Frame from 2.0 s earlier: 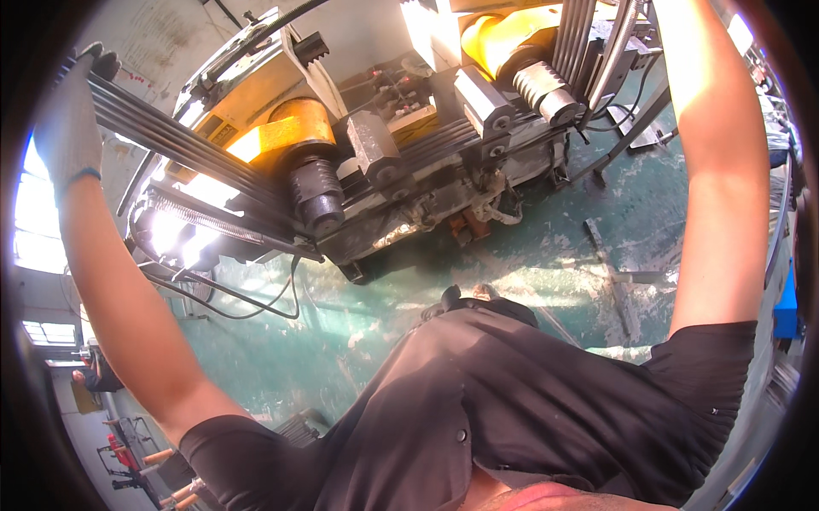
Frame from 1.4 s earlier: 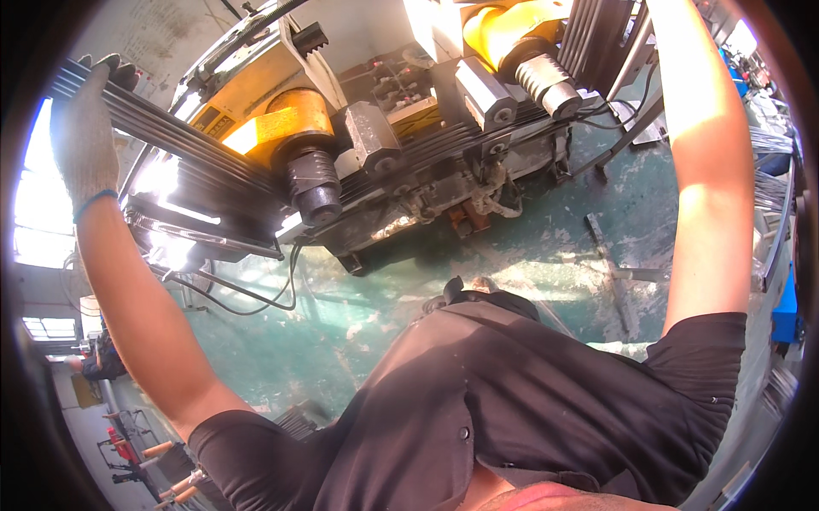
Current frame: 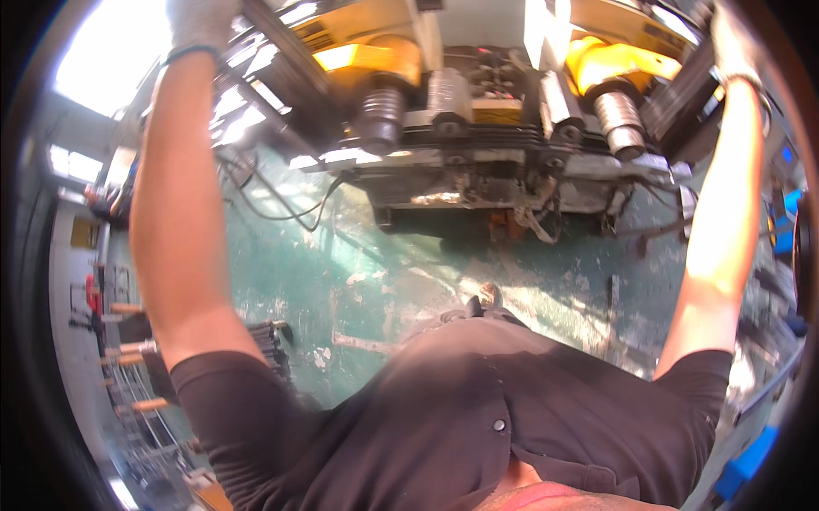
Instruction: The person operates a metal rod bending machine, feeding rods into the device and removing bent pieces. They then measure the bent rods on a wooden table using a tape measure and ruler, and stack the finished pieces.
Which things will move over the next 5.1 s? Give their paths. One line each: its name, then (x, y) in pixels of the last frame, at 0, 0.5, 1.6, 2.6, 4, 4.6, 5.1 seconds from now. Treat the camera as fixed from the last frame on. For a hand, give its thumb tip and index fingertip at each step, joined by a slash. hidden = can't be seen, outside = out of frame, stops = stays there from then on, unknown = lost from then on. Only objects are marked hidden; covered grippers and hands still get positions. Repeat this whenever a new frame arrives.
bundle of U-shaped black metal rods: (493, 138) (455, 287) (342, 454) (268, 449) (279, 407) stops
U-shaped black metal rod: hidden hidden hidden hidden hidden (228, 424) (204, 464)
left hand: outside (186, 306)/(175, 303) outside (205, 492)/(204, 492) (201, 417)/(200, 414) (202, 419)/(203, 418) (186, 461)/(186, 460)

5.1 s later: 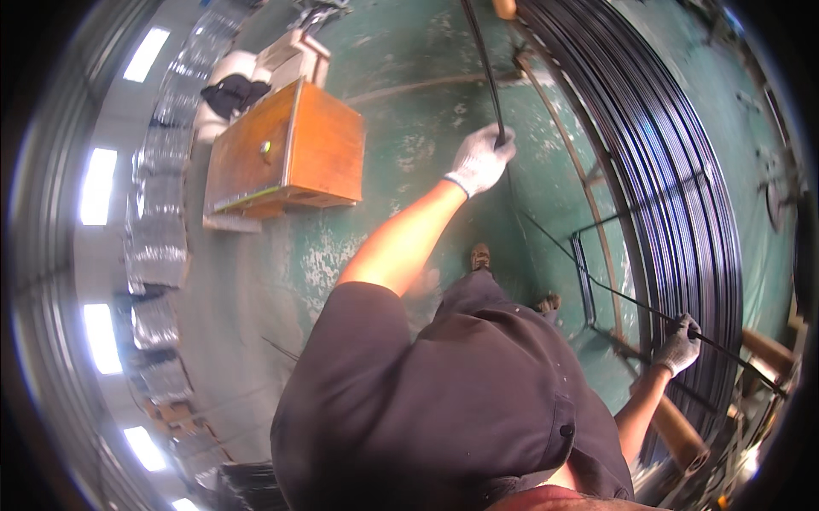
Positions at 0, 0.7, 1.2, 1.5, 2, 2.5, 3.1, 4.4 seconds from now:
U-shaped black metal rod: (527, 217) (346, 202) (338, 161) (335, 150) (310, 132) (312, 135) (311, 133) (205, 137)
left hand: (511, 148)/(509, 143) (255, 158)/(258, 161) (223, 168)/(226, 172) (275, 202)/(275, 206) (278, 184)/(276, 187) (304, 166)/(304, 168) (305, 166)/(305, 168) (167, 142)/(174, 140)
right hand: (686, 315)/(684, 315) (468, 54)/(469, 45) (384, 84)/(389, 91) (329, 79)/(336, 81) (297, 86)/(303, 85) (312, 87)/(311, 88) (316, 87)/(315, 86) (220, 142)/(216, 146)

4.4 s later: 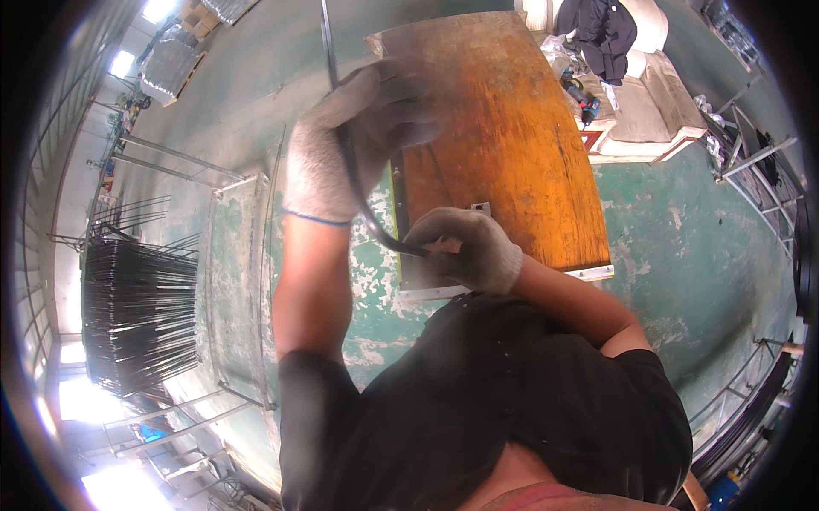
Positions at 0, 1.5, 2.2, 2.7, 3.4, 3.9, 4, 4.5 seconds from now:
U-shaped black metal rod: (416, 250) (512, 277) stops
left hand: (365, 70)/(406, 64) (448, 289)/(450, 284) (453, 297)/(453, 289) (457, 297)/(453, 289) (459, 299)/(452, 288) (459, 296)/(455, 288) (458, 296)/(454, 288) (452, 293)/(453, 288)
right hand: (422, 262)/(416, 236) (597, 239)/(600, 231) (604, 256)/(610, 247) (604, 256)/(609, 248) (603, 256)/(608, 246) stops

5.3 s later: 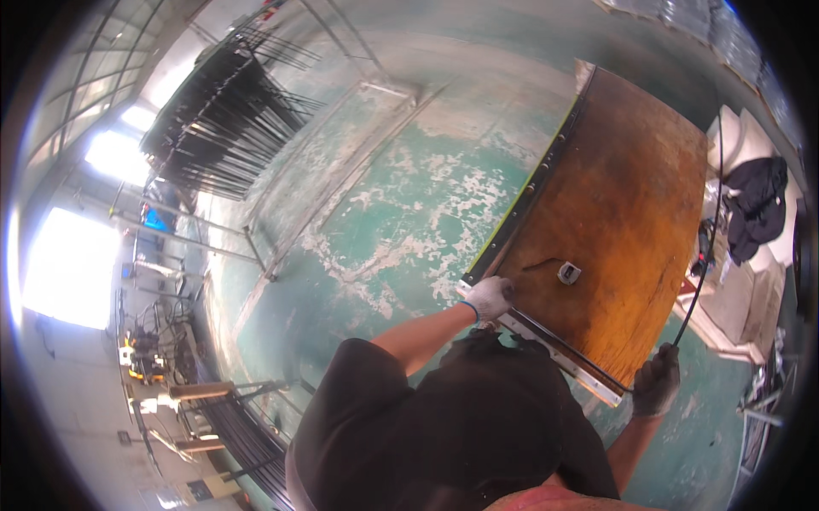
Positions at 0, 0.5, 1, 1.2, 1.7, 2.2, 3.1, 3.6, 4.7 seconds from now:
U-shaped black metal rod: (563, 345) (499, 358) (332, 415) (323, 435) (282, 444) (243, 408) (267, 415) (280, 443) (344, 467)
left hand: (510, 304)/(508, 295) (476, 169)/(521, 176) (164, 352)/(166, 340) (204, 376)/(210, 371) (215, 389)/(215, 385) (203, 431)/(199, 428) (292, 458)/(291, 457) (323, 489)/(319, 488) (363, 510)/outside
right hand: (671, 347)/(662, 348) (531, 354)/(519, 357) (377, 380)/(380, 377) (353, 399)/(354, 398) (327, 432)/(327, 429) (299, 429)/(303, 426) (293, 447)/(294, 445) (245, 405)/(249, 399) (263, 461)/(265, 456)

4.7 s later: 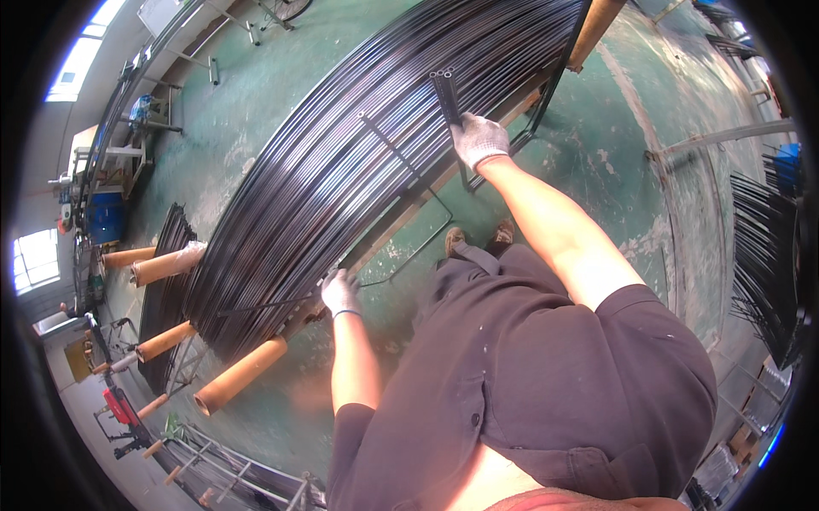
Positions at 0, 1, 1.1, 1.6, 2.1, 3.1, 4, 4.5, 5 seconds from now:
U-shaped black metal rod: (420, 249) (461, 257) (461, 257) (461, 257) hidden hidden hidden hidden hidden
U-shaped black metal rod: hidden (535, 273) (545, 307) (578, 486) (560, 498) (481, 476) (479, 471) (483, 475) (486, 475)
left hand: (342, 267)/(340, 267) (504, 248)/(508, 234) (515, 258)/(513, 256) (621, 407)/(603, 390) outside (537, 477)/(545, 473) (515, 465)/(515, 463) (524, 464)/(523, 463) (516, 460)/(520, 460)
right hand: (455, 127)/(463, 125) (658, 262)/(665, 259) (696, 305)/(702, 305) outside (506, 502)/(505, 494) (428, 498)/(425, 488) (423, 490)/(418, 489) (435, 491)/(432, 493) (459, 478)/(460, 485)

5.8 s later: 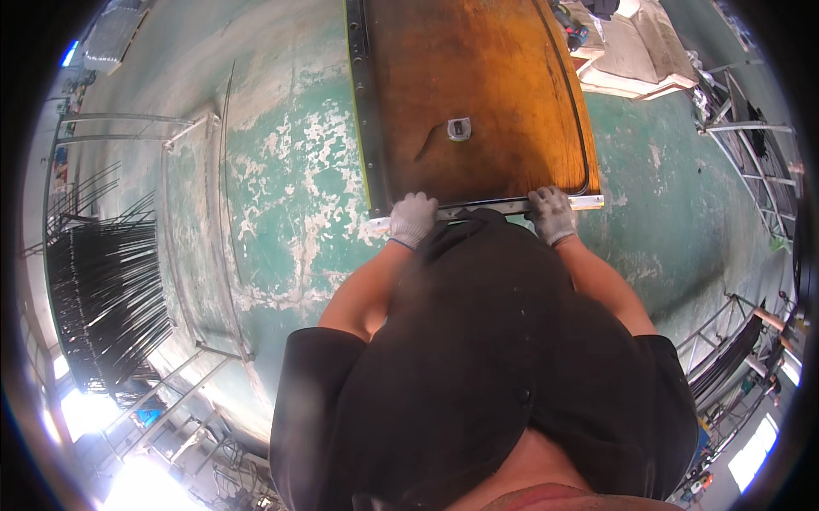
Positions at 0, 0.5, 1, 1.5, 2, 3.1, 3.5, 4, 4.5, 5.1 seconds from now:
U-shaped black metal rod: (484, 202) (491, 203) (494, 203) (494, 202) (499, 202) (526, 201) (478, 197) (427, 214) (483, 207) (484, 203)
left hand: (431, 211)/(430, 209) (428, 211)/(428, 210) (429, 211)/(429, 209) (427, 211)/(427, 209) (428, 216)/(422, 210) (482, 176)/(474, 178) (548, 2)/(558, 2) (286, 60)/(308, 22) (382, 178)/(377, 167) (421, 212)/(422, 211)
right hand: (530, 213)/(533, 200) (563, 187)/(573, 177) (586, 184)/(590, 175) (586, 186)/(590, 177) (577, 192)/(583, 179) (600, 175)/(598, 170) (495, 144)/(498, 130) (502, 142)/(495, 140) (581, 148)/(582, 150) (538, 196)/(538, 197)

